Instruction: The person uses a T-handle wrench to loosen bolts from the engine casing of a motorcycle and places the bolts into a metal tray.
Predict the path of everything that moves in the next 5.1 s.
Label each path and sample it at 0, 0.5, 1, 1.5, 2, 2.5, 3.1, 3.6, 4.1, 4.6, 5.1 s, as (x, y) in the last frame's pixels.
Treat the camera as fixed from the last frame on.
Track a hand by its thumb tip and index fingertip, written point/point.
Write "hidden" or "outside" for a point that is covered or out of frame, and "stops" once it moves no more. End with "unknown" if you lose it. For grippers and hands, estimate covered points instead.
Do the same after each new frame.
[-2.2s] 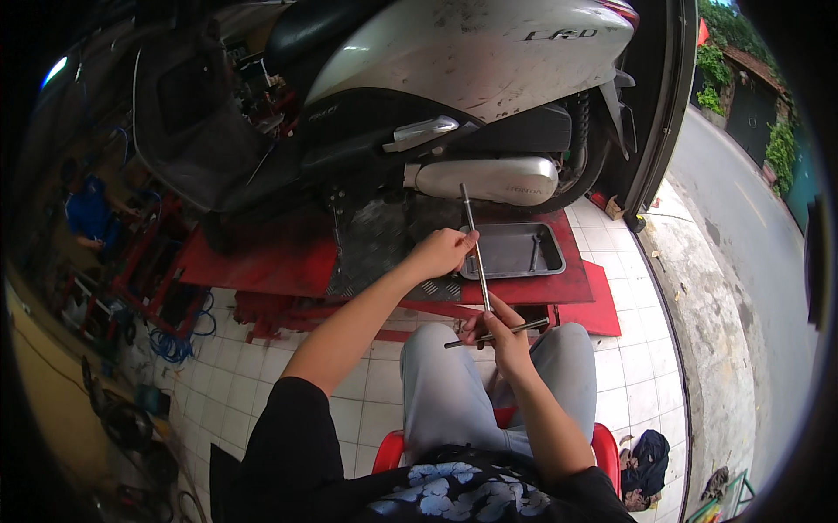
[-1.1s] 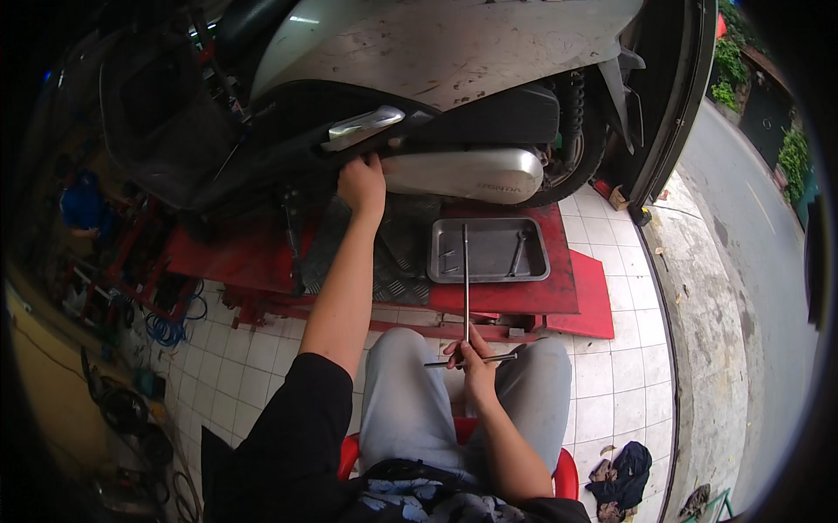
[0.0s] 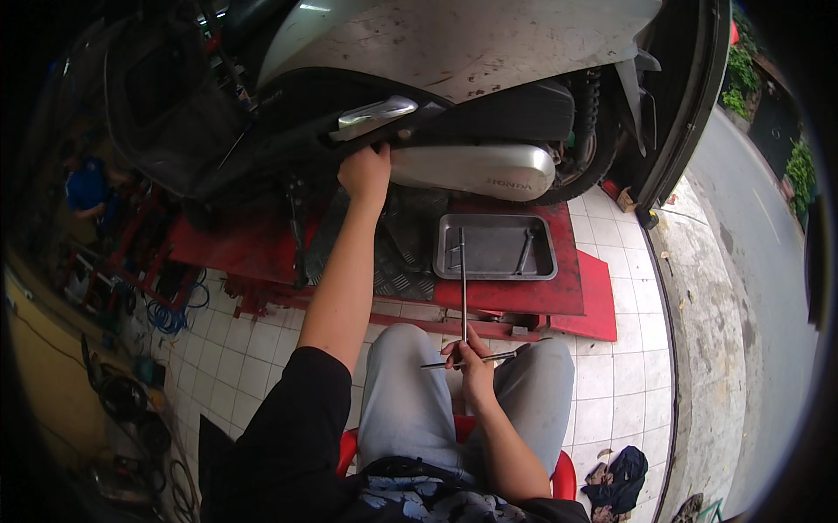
metal T-handle wrench: (463, 303) (463, 305) (464, 305) (465, 303) (474, 304) (472, 305) (462, 306) (468, 302) (466, 299) (451, 265) (432, 232)
small steel bolt: hidden hidden hidden (375, 157) (455, 249) stops
left hand: (382, 140)/(371, 147) (382, 140)/(370, 142) (385, 139)/(371, 139) (384, 155)/(377, 166) (454, 265)/(447, 262) (449, 258)/(446, 259) (435, 287)/(434, 287) (446, 296)/(446, 294) (450, 296)/(455, 296) (423, 278)/(441, 284) (362, 260)/(386, 264)
right hand: (463, 343)/(465, 320) (462, 342)/(464, 321) (463, 341)/(464, 321) (463, 343)/(465, 321) (470, 339)/(471, 319) (468, 339)/(469, 319) (464, 345)/(464, 323) (465, 348)/(468, 322) (466, 353)/(471, 321) (455, 304)/(450, 274) (440, 258)/(433, 237)

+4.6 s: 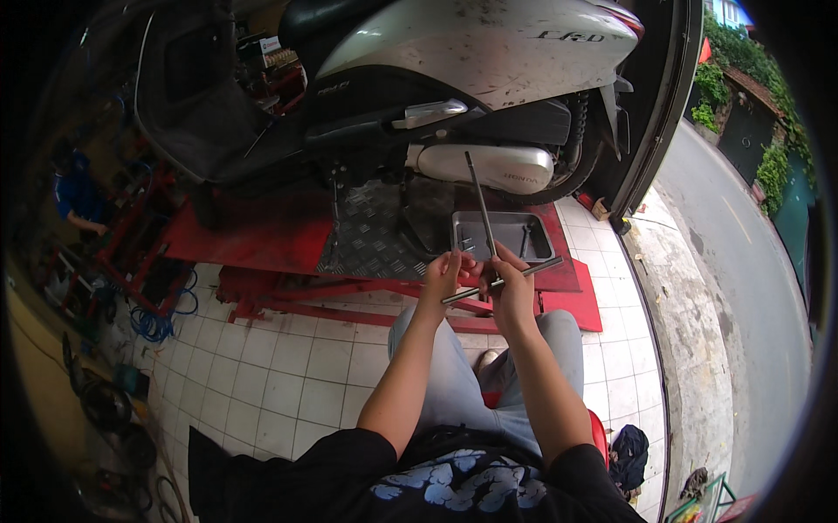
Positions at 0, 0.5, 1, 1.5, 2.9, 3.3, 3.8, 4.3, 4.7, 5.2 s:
metal T-handle wrench: (487, 229) (470, 204) (457, 196) (471, 183) (519, 259) stops
left hand: (456, 248)/(467, 257) (405, 233)/(422, 239) (406, 237)/(424, 240) (412, 250)/(413, 241) (451, 136)/(437, 131) (454, 134)/(441, 129) (454, 138)/(439, 136) stops
right hand: (494, 259)/(485, 239) (479, 224)/(470, 210) (464, 210)/(453, 201) (477, 221)/(480, 200) (539, 286)/(532, 276) stops

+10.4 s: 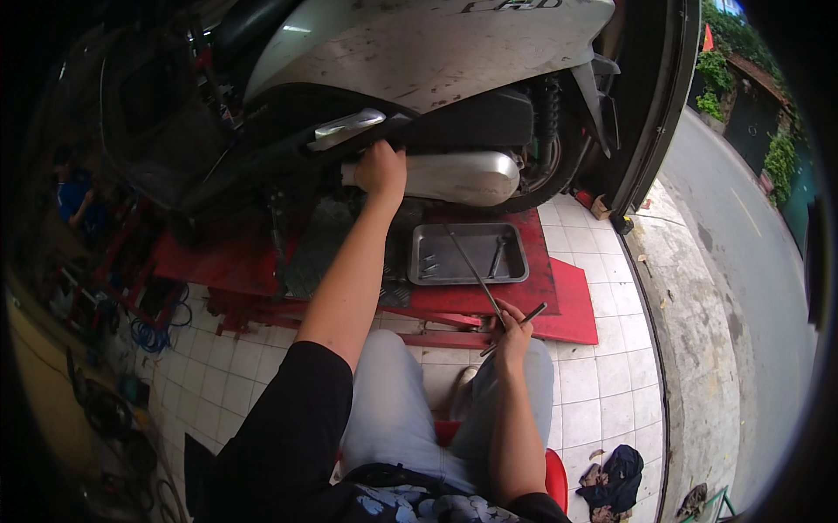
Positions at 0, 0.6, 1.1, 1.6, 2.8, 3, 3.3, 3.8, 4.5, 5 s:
metal T-handle wrench: (486, 289) (485, 284) (460, 258) (408, 226) (397, 217) (405, 215) (403, 219) (405, 215) (377, 235) (386, 235)
left hand: (401, 147)/(385, 149) (400, 147)/(386, 152) (387, 258)/(389, 257) (377, 286)/(396, 270) (349, 276)/(351, 255) (351, 275)/(350, 256) (349, 274)/(352, 256) (354, 274)/(362, 257) (373, 280)/(394, 268) (374, 275)/(397, 266)
right hand: (505, 311)/(497, 300) (507, 311)/(500, 299) (490, 304)/(479, 285) (426, 260)/(419, 242) (404, 266)/(414, 226) (410, 259)/(421, 234) (414, 239)/(408, 225) (407, 258)/(421, 222) (407, 361)/(398, 319) unknown

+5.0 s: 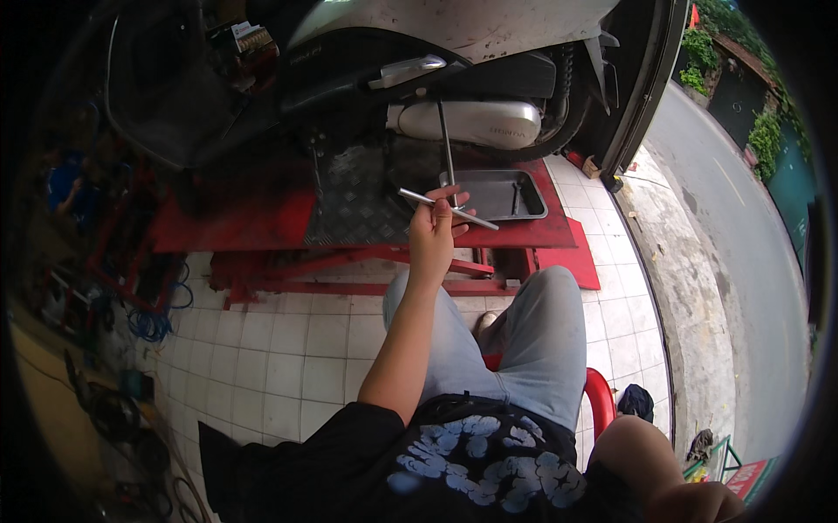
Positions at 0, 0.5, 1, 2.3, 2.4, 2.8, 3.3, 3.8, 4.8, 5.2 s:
metal T-handle wrench: (449, 161) (444, 159) (441, 157) (459, 155) (456, 156) (452, 148) (461, 152) (466, 149) (462, 149) (456, 149)
left hand: (441, 195)/(456, 189) (432, 193)/(449, 187) (424, 188)/(444, 184) (430, 194)/(415, 174) (429, 193)/(413, 174) (421, 190)/(407, 175) (416, 190)/(409, 174) (403, 186)/(399, 173) (389, 184)/(394, 172) (388, 184)/(391, 172)

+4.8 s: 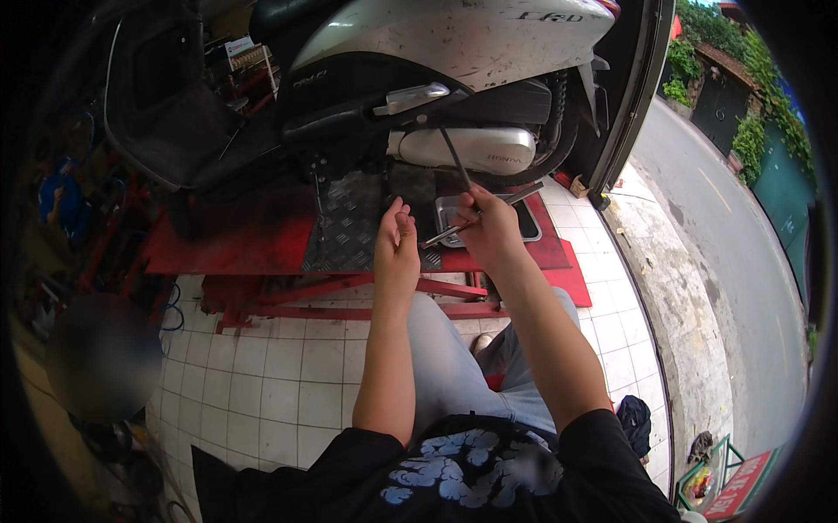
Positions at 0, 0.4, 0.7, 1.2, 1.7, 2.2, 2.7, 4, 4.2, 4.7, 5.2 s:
right hand: (472, 190)/(462, 180) (464, 216)/(471, 183) (473, 193)/(462, 188) (466, 215)/(469, 189) (470, 211)/(470, 181) (465, 201)/(466, 179) (475, 199)/(463, 188) (468, 196)/(458, 190) (463, 208)/(462, 192) (465, 220)/(470, 190) (476, 194)/(473, 191)

